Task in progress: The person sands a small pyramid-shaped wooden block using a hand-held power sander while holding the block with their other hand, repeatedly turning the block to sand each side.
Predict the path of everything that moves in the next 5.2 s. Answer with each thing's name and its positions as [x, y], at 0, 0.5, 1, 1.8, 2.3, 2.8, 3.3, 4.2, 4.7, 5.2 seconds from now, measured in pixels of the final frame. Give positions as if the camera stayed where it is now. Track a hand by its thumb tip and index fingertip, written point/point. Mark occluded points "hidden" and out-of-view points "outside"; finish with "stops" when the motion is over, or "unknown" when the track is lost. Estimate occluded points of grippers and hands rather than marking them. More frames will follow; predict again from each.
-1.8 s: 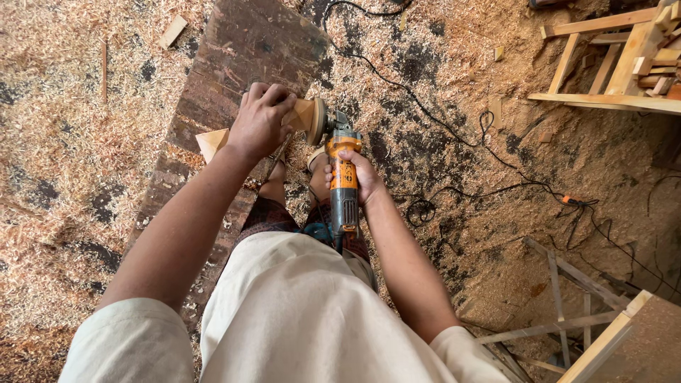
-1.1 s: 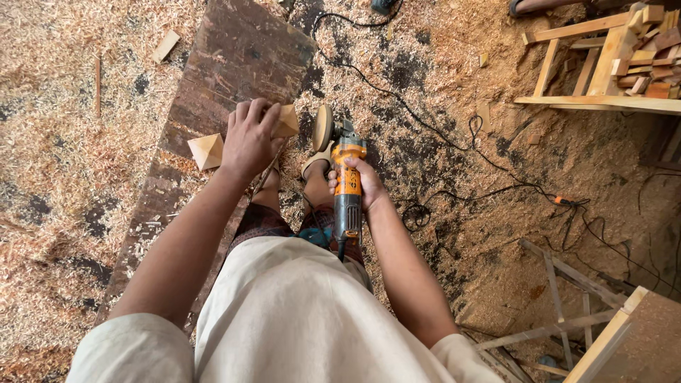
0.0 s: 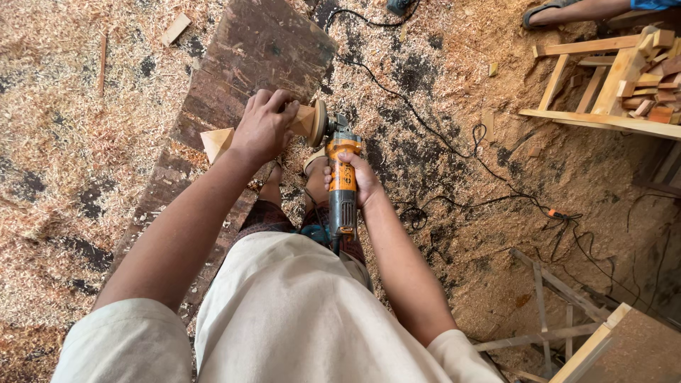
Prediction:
orange hand-held power sander: [343, 167] [342, 166] [367, 172] [359, 162] [346, 160] [346, 157] [348, 157] [345, 154] [360, 157] [367, 159]
pyramid-shaped wooden block: [300, 120] [301, 121] [299, 122] [291, 117] [292, 119] [292, 119] [294, 119] [292, 119] [295, 116] [290, 110]
left hand: [288, 132]/[297, 106] [288, 130]/[297, 104] [288, 132]/[300, 108] [286, 136]/[282, 101] [287, 140]/[285, 104] [287, 139]/[285, 106] [289, 139]/[287, 105] [288, 138]/[286, 106] [290, 136]/[282, 101] [269, 109]/[291, 87]
right hand: [340, 156]/[328, 158] [340, 156]/[328, 156] [364, 161]/[352, 157] [346, 174]/[345, 159] [327, 170]/[334, 155] [329, 167]/[335, 157] [331, 168]/[334, 158] [328, 164]/[332, 153] [341, 166]/[345, 155] [350, 167]/[353, 157]

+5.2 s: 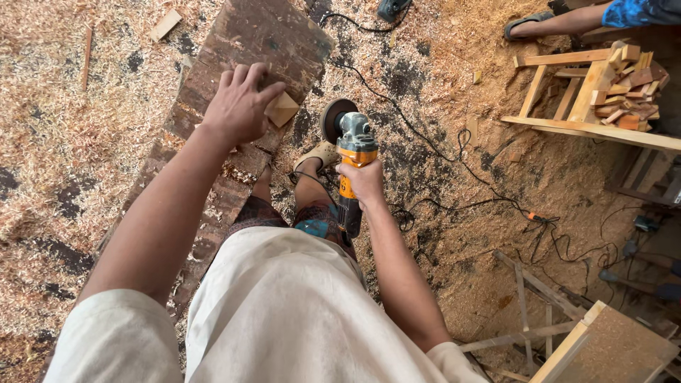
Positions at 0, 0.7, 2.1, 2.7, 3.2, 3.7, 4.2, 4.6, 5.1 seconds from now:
orange hand-held power sander: [356, 160] [338, 151] [358, 156] [348, 154] [333, 151] [348, 151] [332, 149] [333, 147] [350, 149]
left hand: [260, 107]/[282, 86] [282, 129]/[282, 94] [268, 120]/[290, 84] [283, 128]/[280, 94] [280, 131]/[278, 96] [280, 131]/[277, 97] [278, 131]/[274, 96] [278, 130]/[275, 96] [279, 131]/[268, 95]
right hand: [340, 167]/[343, 158] [322, 159]/[325, 147] [342, 162]/[346, 154] [332, 163]/[335, 153] [317, 160]/[319, 153] [330, 160]/[333, 153] [316, 160]/[321, 151] [317, 158]/[321, 149] [334, 157]/[338, 151]

